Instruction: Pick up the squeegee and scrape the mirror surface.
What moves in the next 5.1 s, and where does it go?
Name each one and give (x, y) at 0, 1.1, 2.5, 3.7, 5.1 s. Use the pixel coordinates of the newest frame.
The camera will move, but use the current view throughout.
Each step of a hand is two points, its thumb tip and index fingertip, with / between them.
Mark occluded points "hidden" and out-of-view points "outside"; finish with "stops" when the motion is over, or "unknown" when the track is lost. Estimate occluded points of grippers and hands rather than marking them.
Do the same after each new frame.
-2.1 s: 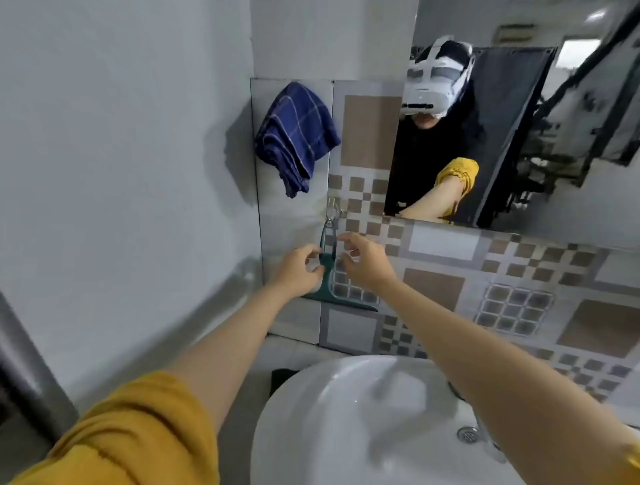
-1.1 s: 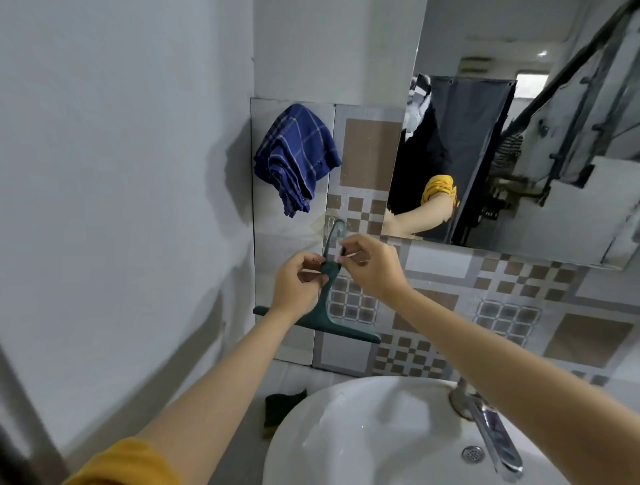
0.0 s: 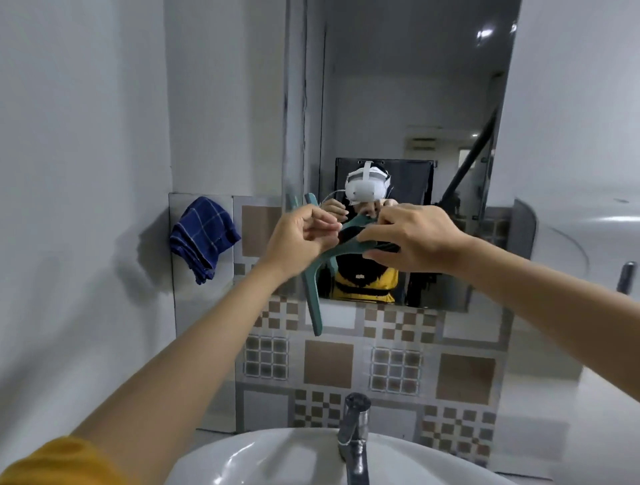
teal squeegee: (335, 251) (308, 25) (484, 47) (358, 106) (382, 116)
left hand: (338, 241)/(335, 225) (287, 198)/(285, 150) (274, 203)/(279, 159) (283, 216)/(283, 173) (288, 225)/(278, 178)
right hand: (366, 254)/(356, 237) (332, 25)/(326, 16) (514, 65)/(515, 58) (360, 117)/(364, 122) (407, 141)/(410, 129)

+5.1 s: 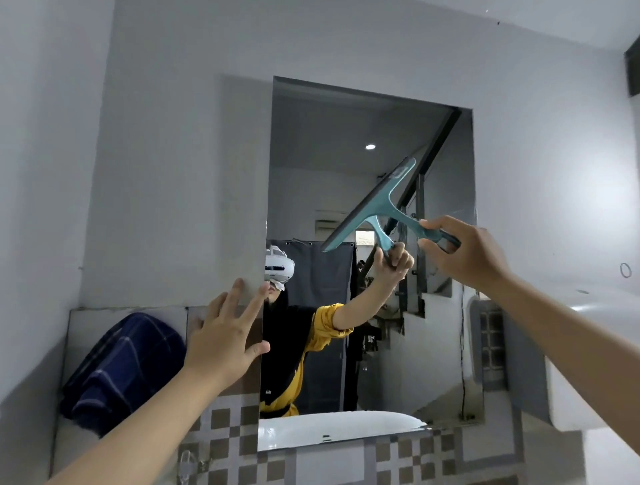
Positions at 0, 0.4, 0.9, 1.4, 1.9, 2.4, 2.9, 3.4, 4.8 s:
teal squeegee: (396, 214) (457, 226) (449, 240) (412, 254) (329, 273) (330, 288) (378, 291) (420, 299) (447, 343)
left hand: (273, 342)/(264, 281) (272, 346)/(264, 283) (271, 347)/(264, 283) (263, 367)/(264, 303) (266, 378)/(261, 307) (266, 386)/(260, 314) stops
right hand: (421, 241)/(420, 227) (479, 253)/(478, 244) (449, 263)/(456, 261) (401, 266)/(409, 270) (311, 295)/(322, 296) (329, 334)/(341, 321) (400, 326)/(402, 306) (447, 329)/(445, 310) (447, 367)/(455, 367)

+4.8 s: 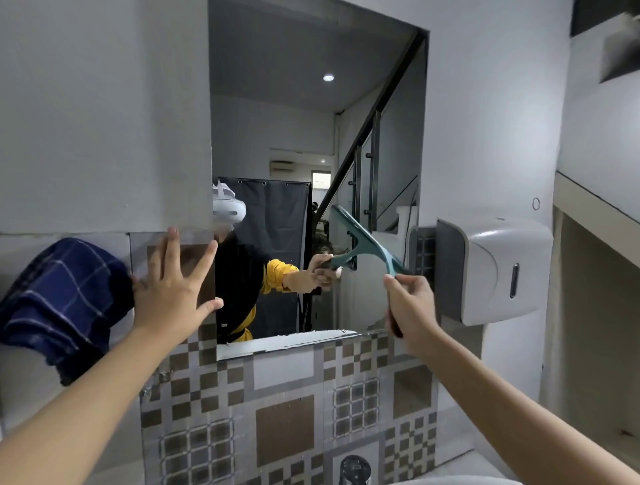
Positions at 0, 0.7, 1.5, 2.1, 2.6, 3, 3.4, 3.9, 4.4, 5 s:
teal squeegee: (387, 260) (283, 272) (281, 278) (322, 279) (360, 282) (381, 288) (403, 302) (395, 315) (383, 318) (352, 333)
left hand: (221, 308)/(212, 244) (213, 342)/(212, 275) (220, 354)/(207, 280) (221, 354)/(209, 281) (221, 353)/(210, 282) (227, 344)/(210, 283) (231, 340)/(210, 284) (215, 357)/(210, 284) (216, 354)/(210, 283) (218, 353)/(209, 282)
right hand: (385, 279)/(392, 280) (260, 282)/(271, 287) (265, 318)/(279, 311) (335, 317)/(340, 297) (382, 309)/(383, 291) (400, 318)/(401, 299) (415, 335)/(418, 325) (397, 341)/(401, 339) (384, 344)/(389, 344) (350, 346)/(352, 351)

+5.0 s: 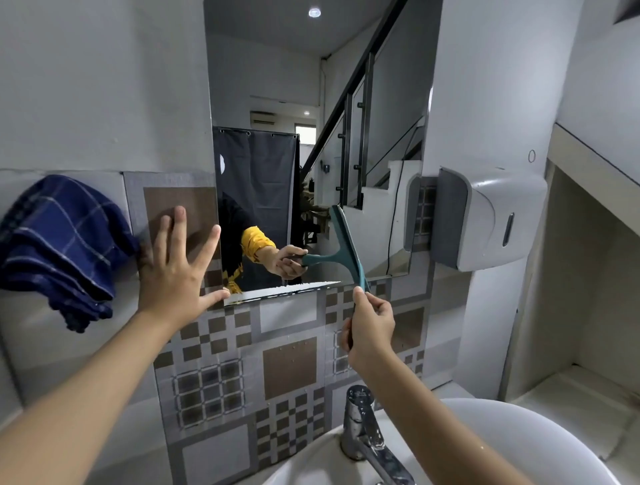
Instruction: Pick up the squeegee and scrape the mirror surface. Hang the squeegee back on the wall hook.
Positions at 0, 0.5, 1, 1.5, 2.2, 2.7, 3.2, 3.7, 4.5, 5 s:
teal squeegee: (359, 277) (304, 287) (288, 293) (287, 308) (301, 335) (285, 357) (232, 390) (180, 411) (165, 420) (167, 404)
blue plaid towel: (65, 247) (65, 247) (65, 247) (65, 247) (65, 247) (65, 247) (65, 247) (65, 247) (65, 247) (80, 247)
left hand: (225, 298)/(213, 228) (229, 293)/(213, 227) (205, 308)/(198, 237) (201, 311)/(198, 239) (204, 304)/(199, 235) (281, 364)/(292, 350) (226, 409)/(234, 397) (167, 435)/(180, 398) (146, 426)/(148, 400) outside/(7, 187)
right hand: (357, 289)/(359, 294) (281, 297)/(292, 299) (263, 322)/(274, 324) (272, 352)/(283, 347) (296, 368)/(307, 362) (308, 403)/(308, 371) (299, 357)/(287, 335) (201, 342)/(214, 307) (161, 353)/(167, 332) (100, 199)/(103, 184)

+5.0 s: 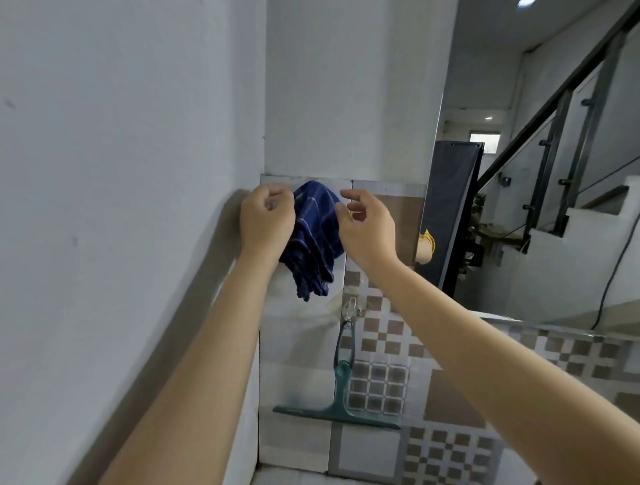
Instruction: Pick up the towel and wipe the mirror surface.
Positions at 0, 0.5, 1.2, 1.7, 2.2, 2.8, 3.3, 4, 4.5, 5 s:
blue plaid towel: (313, 236) (316, 241) (362, 269) (523, 269) outside outside outside outside outside outside
left hand: (287, 194)/(293, 189) (299, 194)/(312, 197) (366, 207)/(380, 186) (556, 176)/(572, 138) outside outside outside (475, 80)/outside (476, 81)/outside (479, 80)/(490, 2)
right hand: (340, 202)/(341, 190) (326, 195)/(321, 184) (405, 198)/(402, 190) (588, 207)/(565, 156) outside outside outside outside outside outside

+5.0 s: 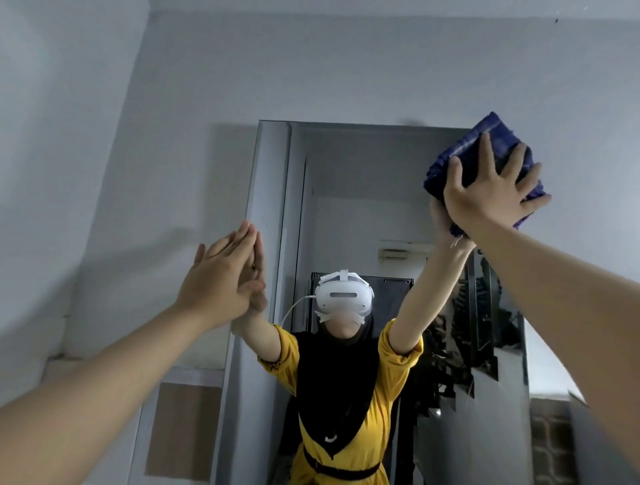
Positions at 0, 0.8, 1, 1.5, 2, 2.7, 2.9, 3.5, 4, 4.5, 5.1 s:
blue plaid towel: (485, 175) (275, 200) (274, 213) (415, 234) (488, 270) (297, 269) (266, 284) (377, 301) (496, 332) (361, 348) (278, 390)
left hand: (263, 274)/(256, 218) (233, 362)/(235, 279) (231, 365)/(237, 283) (252, 386)/(232, 289) (252, 381)/(238, 299) (224, 457)/(233, 351) (219, 469)/(225, 369) (226, 430)/(226, 363) (216, 443)/(218, 364) (224, 444)/(226, 366) outside/(213, 436)
right hand: (455, 161)/(485, 139) (235, 209)/(249, 170) (237, 228)/(241, 188) (377, 249)/(386, 207) (451, 262)/(483, 234) (254, 280)/(274, 239) (228, 306)/(236, 262) (349, 324)/(348, 277) (460, 338)/(486, 300) (317, 358)/(348, 319) (250, 418)/(251, 366)

